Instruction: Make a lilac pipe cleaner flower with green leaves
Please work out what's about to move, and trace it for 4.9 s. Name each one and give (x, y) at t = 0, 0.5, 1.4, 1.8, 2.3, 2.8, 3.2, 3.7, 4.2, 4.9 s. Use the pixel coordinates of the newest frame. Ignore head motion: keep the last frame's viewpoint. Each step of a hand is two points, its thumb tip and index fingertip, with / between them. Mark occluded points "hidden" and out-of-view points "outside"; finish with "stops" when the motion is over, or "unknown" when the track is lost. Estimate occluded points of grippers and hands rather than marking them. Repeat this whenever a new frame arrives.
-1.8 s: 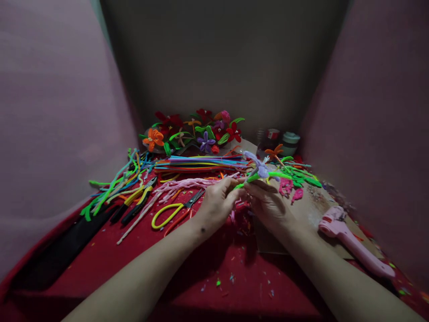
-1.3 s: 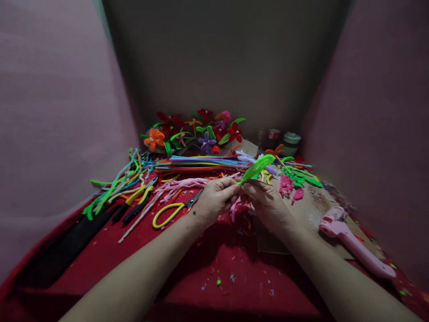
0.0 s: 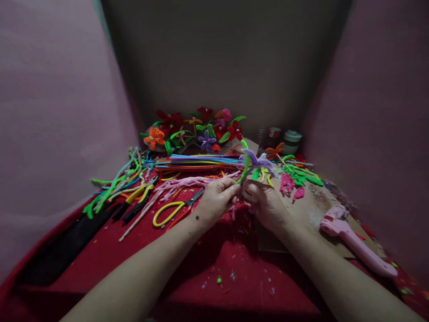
lilac pipe cleaner flower with green leaf: (252, 165) (254, 168) (257, 171) (258, 171) (262, 171) (263, 169) (255, 170) (254, 168) (251, 168) (252, 173)
roll of floral tape: (259, 184) (262, 185) (252, 193) (254, 193) (258, 192) (256, 194) (260, 188) (256, 186) (256, 186) (260, 188)
left hand: (243, 186)/(239, 197) (246, 186)/(240, 196) (237, 177)/(238, 187) (227, 186)/(226, 184) (225, 189)/(225, 185) (227, 191)/(228, 187) (243, 190)/(241, 190) (242, 187)/(241, 197) (242, 188)/(241, 194) (240, 193)/(240, 202)
right hand: (243, 185)/(241, 191) (246, 189)/(246, 191) (250, 183)/(246, 181) (259, 182)/(254, 180) (265, 182)/(259, 178) (259, 183)/(255, 180) (246, 185)/(243, 184) (243, 185)/(238, 190) (243, 186)/(238, 183) (240, 189)/(238, 189)

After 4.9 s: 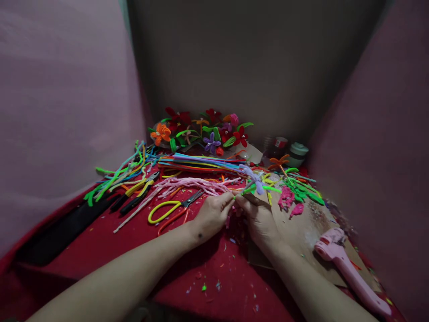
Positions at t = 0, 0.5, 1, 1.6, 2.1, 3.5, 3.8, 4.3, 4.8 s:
left hand: (237, 203)/(236, 211) (237, 200)/(237, 208) (235, 201)/(237, 206) (234, 201)/(235, 203) (240, 199)/(239, 203) (241, 200)/(234, 205) (241, 201)/(234, 207) (240, 200)/(235, 205) (238, 204)/(238, 205)

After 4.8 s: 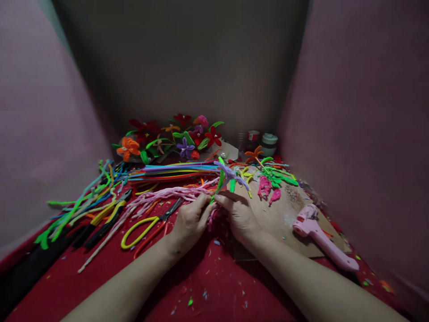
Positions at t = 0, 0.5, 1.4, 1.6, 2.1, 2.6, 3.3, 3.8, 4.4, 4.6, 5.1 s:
lilac pipe cleaner flower with green leaf: (225, 175) (225, 177) (224, 177) (223, 175) (224, 175) (225, 180) (225, 179) (226, 184) (228, 179) (226, 178) (222, 175)
left hand: (215, 206)/(216, 206) (215, 200)/(213, 208) (214, 202)/(214, 207) (215, 199)/(213, 205) (215, 198)/(212, 206) (215, 205)/(217, 205) (217, 204)/(216, 215) (212, 211)/(215, 223) (215, 207)/(218, 208) (213, 203)/(216, 207) (214, 200)/(212, 206)
right hand: (217, 198)/(213, 199) (216, 196)/(210, 199) (216, 195)/(207, 198) (215, 196)/(207, 201) (215, 199)/(211, 195) (215, 198)/(212, 194) (215, 199)/(206, 200) (214, 209)/(214, 211) (217, 200)/(215, 198) (214, 201)/(212, 198) (215, 200)/(211, 198)

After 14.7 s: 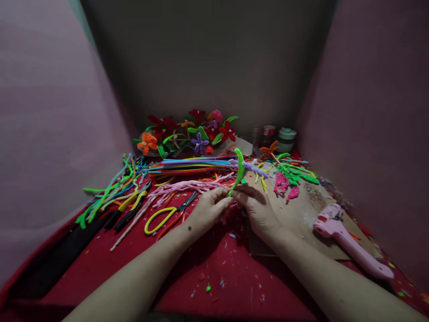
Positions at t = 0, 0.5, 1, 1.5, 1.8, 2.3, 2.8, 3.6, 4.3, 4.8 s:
left hand: (235, 199)/(231, 205) (234, 195)/(231, 205) (232, 195)/(233, 204) (231, 193)/(230, 200) (230, 192)/(228, 198) (230, 198)/(230, 203) (230, 192)/(229, 199) (228, 194)/(230, 200) (231, 195)/(231, 202) (229, 198)/(231, 204)
right hand: (233, 193)/(230, 190) (232, 191)/(228, 195) (231, 194)/(231, 194) (233, 189)/(228, 193) (232, 192)/(228, 191) (233, 192)/(231, 196) (230, 194)/(229, 195) (231, 194)/(232, 197) (231, 195)/(230, 197) (232, 193)/(234, 201)

